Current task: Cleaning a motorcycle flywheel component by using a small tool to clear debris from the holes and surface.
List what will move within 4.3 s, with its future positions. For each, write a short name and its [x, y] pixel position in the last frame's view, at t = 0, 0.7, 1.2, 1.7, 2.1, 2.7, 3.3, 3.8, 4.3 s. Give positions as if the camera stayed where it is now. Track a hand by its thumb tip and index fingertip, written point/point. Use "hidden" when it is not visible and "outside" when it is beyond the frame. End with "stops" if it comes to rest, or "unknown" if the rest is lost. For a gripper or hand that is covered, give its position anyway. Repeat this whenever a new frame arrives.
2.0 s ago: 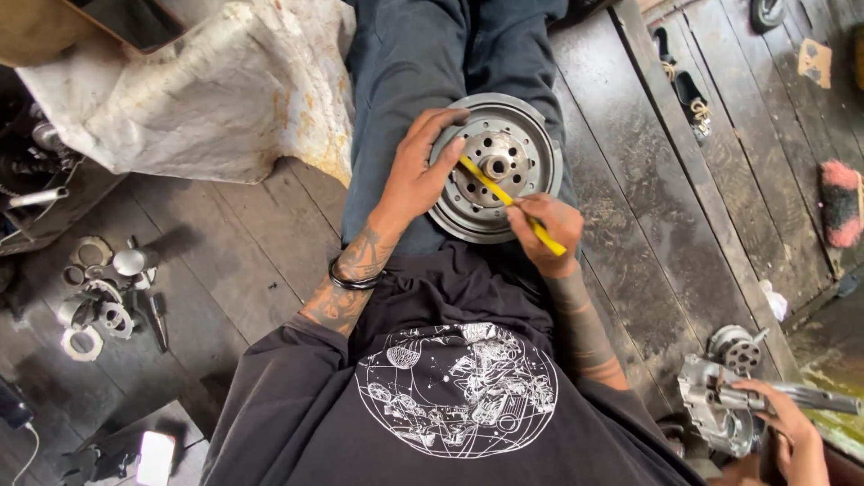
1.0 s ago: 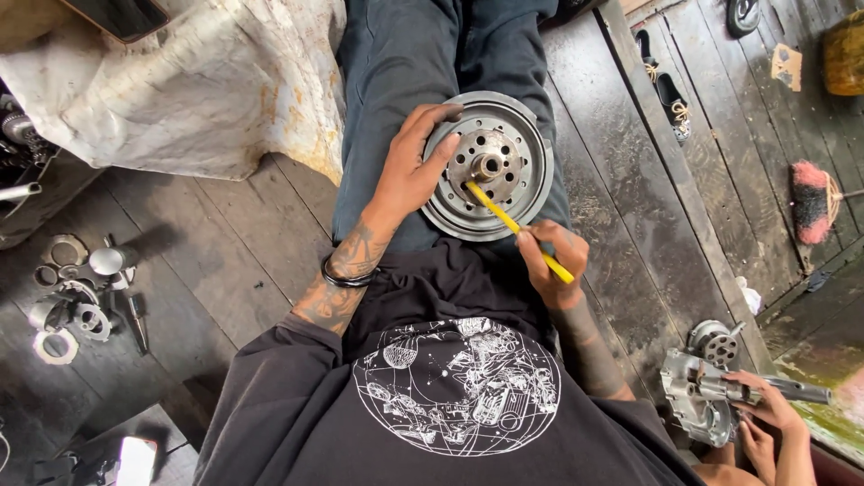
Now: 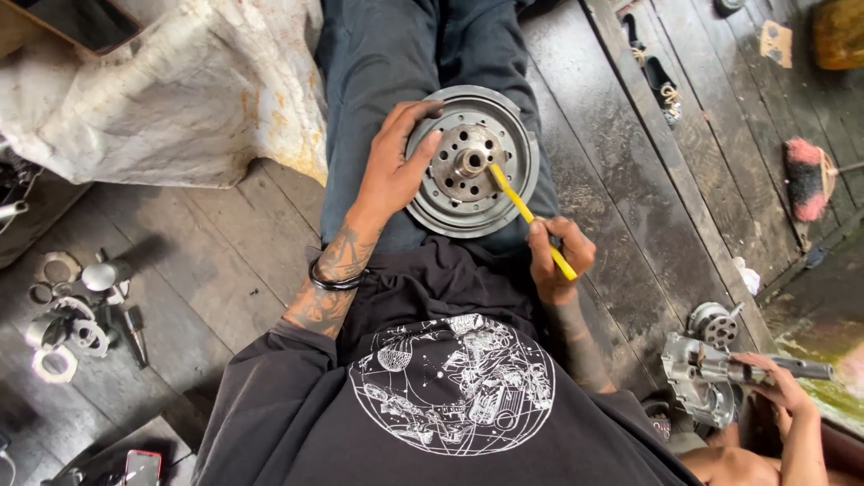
yellow toothbrush: [532, 221] [505, 146] [551, 164] [534, 159] [545, 162] [523, 164] [555, 175] [558, 171] [542, 192]
right hand: [536, 219]/[539, 229] [503, 140]/[501, 141] [562, 156]/[558, 164] [543, 151]/[540, 160] [552, 154]/[551, 161] [528, 159]/[527, 163] [563, 166]/[560, 175] [565, 164]/[562, 173] [548, 182]/[548, 189]

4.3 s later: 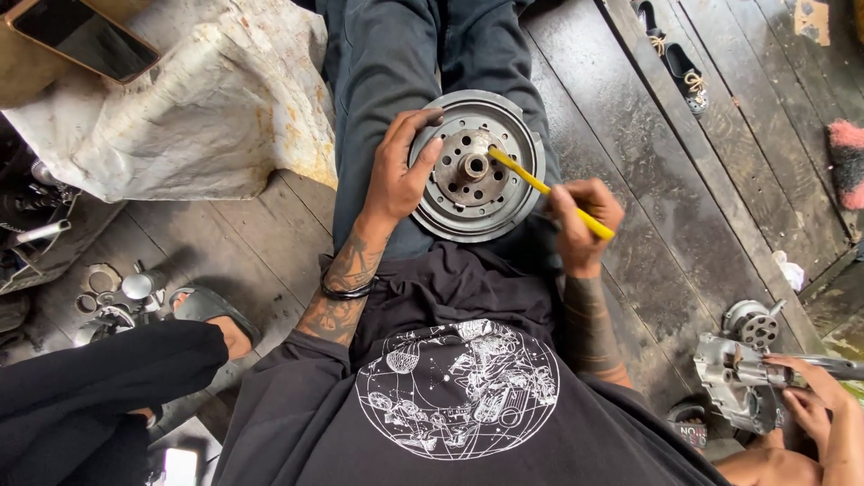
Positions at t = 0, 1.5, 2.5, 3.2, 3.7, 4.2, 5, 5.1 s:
yellow toothbrush: [549, 193] [566, 196] [623, 189] [595, 198] [604, 185] [535, 236] [534, 235] [527, 233]
right hand: [555, 183]/[556, 190] [578, 182]/[579, 188] [634, 181]/[632, 188] [608, 189]/[602, 198] [618, 174]/[613, 183] [530, 228]/[535, 234] [535, 232]/[539, 240] [564, 213]/[565, 222]

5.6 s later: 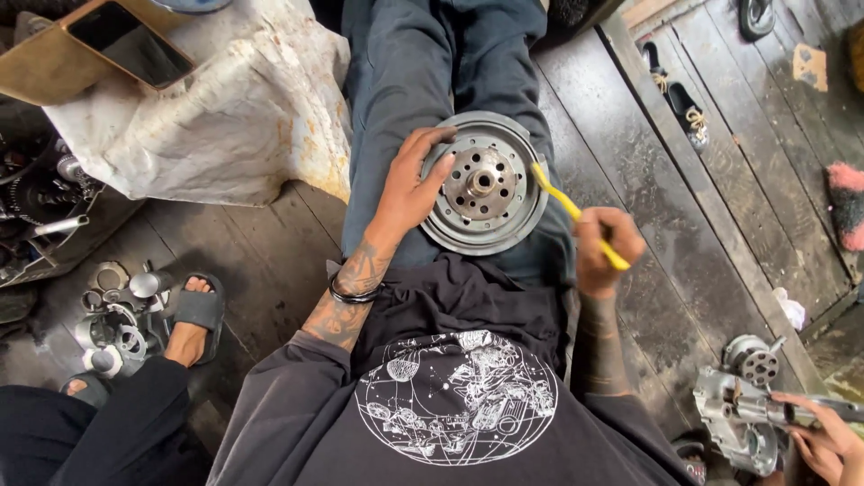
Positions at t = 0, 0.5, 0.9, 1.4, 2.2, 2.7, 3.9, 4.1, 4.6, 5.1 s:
yellow toothbrush: [578, 216] [549, 207] [527, 219] [547, 215] [558, 208] [519, 228] [528, 221] [556, 212] [548, 242] [547, 194]
right hand: [592, 207]/[590, 220] [554, 202]/[556, 208] [530, 217]/[534, 220] [552, 211]/[555, 220] [562, 204]/[561, 211] [516, 226]/[520, 233] [527, 218]/[529, 221] [559, 205]/[557, 211] [545, 233]/[547, 238] [551, 188]/[550, 191]

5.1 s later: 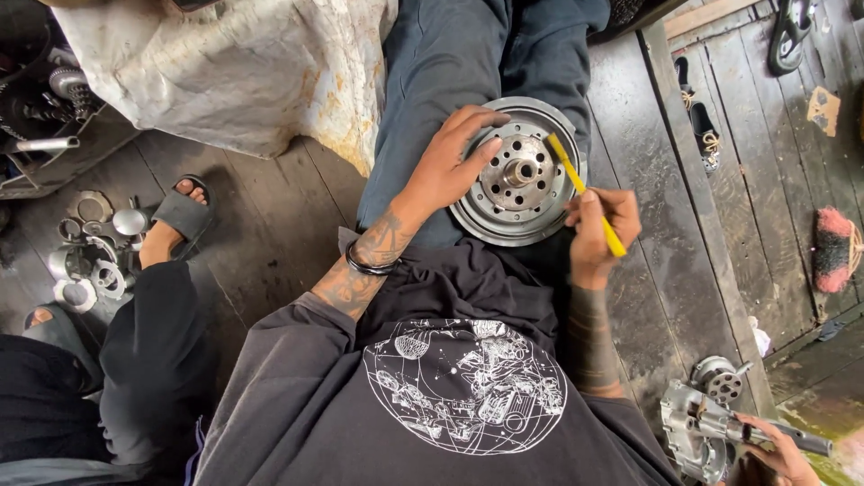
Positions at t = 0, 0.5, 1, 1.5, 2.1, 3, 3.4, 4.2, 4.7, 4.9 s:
yellow toothbrush: [586, 194] [585, 166] [631, 205] [607, 170] [596, 165] [532, 84] [527, 99] [531, 101] [518, 100] [527, 100]
left hand: [495, 138]/[509, 115] [497, 140]/[509, 121] [493, 140]/[508, 117] [495, 138]/[507, 120] [508, 139]/[513, 118] [493, 130]/[497, 101] [490, 133]/[500, 111] [464, 111]/[465, 75] [465, 113]/[468, 76] [468, 113]/[473, 80]
right hand: [591, 190]/[589, 192] [591, 160]/[588, 169] [637, 200]/[639, 215] [608, 167]/[608, 172] [599, 159]/[600, 169] [522, 68]/[525, 60] [523, 106]/[520, 100] [533, 98]/[517, 101] [518, 88]/[512, 97] [528, 92]/[522, 96]

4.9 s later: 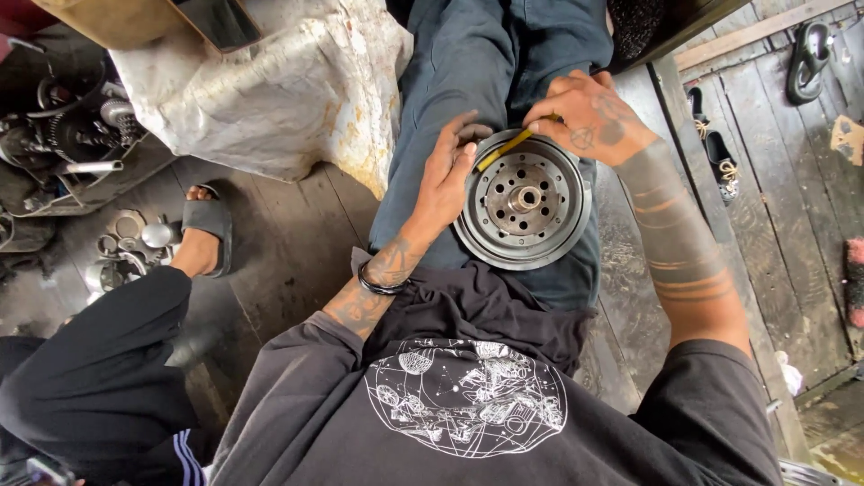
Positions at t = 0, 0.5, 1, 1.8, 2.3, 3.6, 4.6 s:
yellow toothbrush: [531, 131] [588, 177] [595, 228] [618, 228] [630, 234] [571, 248] [584, 236]
left hand: [472, 144]/[477, 114] [478, 151]/[479, 116] [494, 163]/[503, 139] [499, 163]/[508, 149] stops
right hand: [531, 124]/[526, 127] [591, 179]/[600, 191] [603, 235]/[598, 249] [611, 220]/[619, 226] [617, 225]/[626, 230] [548, 241]/[565, 240] [567, 228]/[578, 232]

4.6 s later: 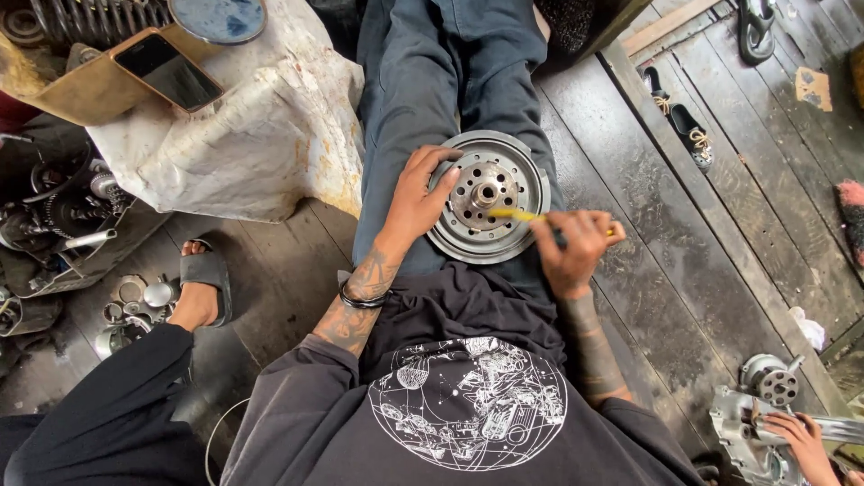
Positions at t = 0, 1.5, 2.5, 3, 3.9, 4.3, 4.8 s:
right hand: [533, 215]/[544, 217] [528, 222]/[538, 222] [550, 209]/[561, 208] [528, 227]/[538, 225] [529, 228]/[539, 230] [551, 214]/[560, 216] [545, 219]/[554, 222]

